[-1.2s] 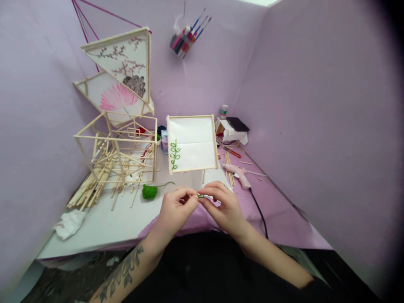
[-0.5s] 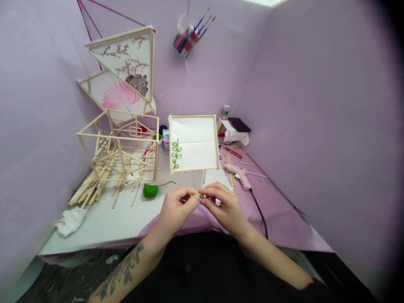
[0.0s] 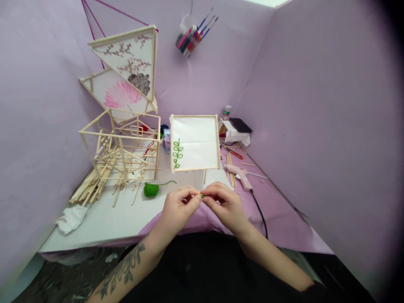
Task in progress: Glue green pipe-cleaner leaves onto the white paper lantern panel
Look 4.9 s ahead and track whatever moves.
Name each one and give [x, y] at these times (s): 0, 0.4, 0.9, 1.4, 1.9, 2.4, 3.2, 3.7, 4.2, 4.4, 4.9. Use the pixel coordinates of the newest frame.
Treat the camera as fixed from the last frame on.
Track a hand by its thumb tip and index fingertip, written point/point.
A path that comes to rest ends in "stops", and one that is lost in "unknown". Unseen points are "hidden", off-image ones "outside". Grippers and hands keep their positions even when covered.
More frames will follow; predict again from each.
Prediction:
small green pipe-cleaner leaf: [202, 196] [203, 196] [203, 196] [203, 195] [201, 194] [199, 194] [183, 146] [180, 144] stops
left hand: [200, 196]/[202, 201] [200, 196]/[202, 201] [199, 196]/[202, 199] [198, 196]/[200, 201] [198, 195]/[200, 200] [195, 195]/[197, 200] [172, 198]/[173, 194] [173, 199]/[175, 197] stops
right hand: [203, 198]/[201, 196] [203, 196]/[202, 195] [206, 193]/[204, 196] [203, 197]/[200, 194] [203, 196]/[199, 195] [202, 195]/[199, 199] [188, 145]/[187, 148] [184, 145]/[184, 148] stops

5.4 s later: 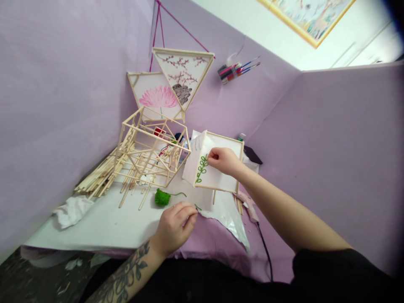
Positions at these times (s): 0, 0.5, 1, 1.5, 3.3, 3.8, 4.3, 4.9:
pink hot glue gun: [248, 206] [248, 206] [248, 206] [248, 206] [261, 191] [235, 173] [231, 171] [230, 170]
left hand: [193, 215]/[198, 215] [193, 216]/[199, 217] [193, 215]/[199, 217] [194, 216]/[198, 216] [197, 207]/[202, 206] [196, 192]/[195, 178] [194, 189]/[192, 180] [193, 188]/[192, 182]
right hand: [211, 160]/[211, 163] [214, 160]/[212, 159] [209, 159]/[209, 160] [217, 157]/[212, 159] [264, 199]/[267, 198] [235, 189]/[239, 178] [229, 183]/[231, 176] [228, 181]/[229, 175]

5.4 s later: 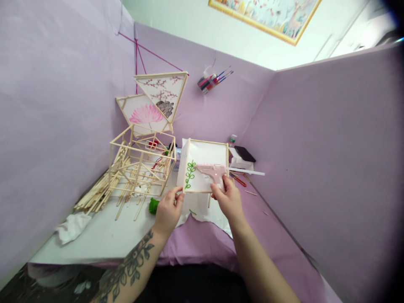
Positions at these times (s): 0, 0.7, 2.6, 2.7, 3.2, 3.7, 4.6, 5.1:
pink hot glue gun: [215, 173] [215, 173] hidden [252, 202] [263, 206] [269, 210] stops
left hand: [182, 194]/[181, 188] [182, 195]/[181, 189] [178, 195]/[178, 189] [178, 194]/[178, 189] [175, 196]/[177, 194] [172, 200]/[176, 199] [187, 204]/[190, 202] [194, 208]/[197, 206]

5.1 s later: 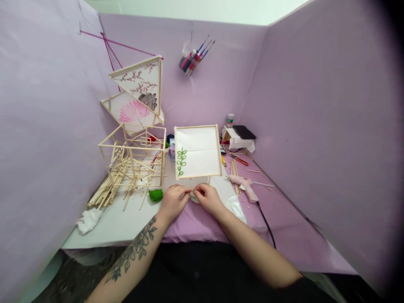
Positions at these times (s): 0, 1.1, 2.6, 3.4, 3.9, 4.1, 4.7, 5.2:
short green pipe-cleaner piece: [191, 194] [200, 182] [199, 182] [198, 186] stops
left hand: [189, 193]/[192, 191] [200, 181]/[201, 184] [202, 184]/[200, 188] [201, 187]/[197, 190] [202, 186]/[199, 188] [201, 187]/[200, 187] [195, 189]/[198, 190] [196, 187]/[200, 188]
right hand: [195, 191]/[194, 193] [201, 178]/[203, 182] [200, 183]/[200, 183] [201, 186]/[199, 187] [203, 185]/[203, 187] [203, 184]/[203, 187] [200, 188]/[197, 187] [202, 187]/[200, 188]

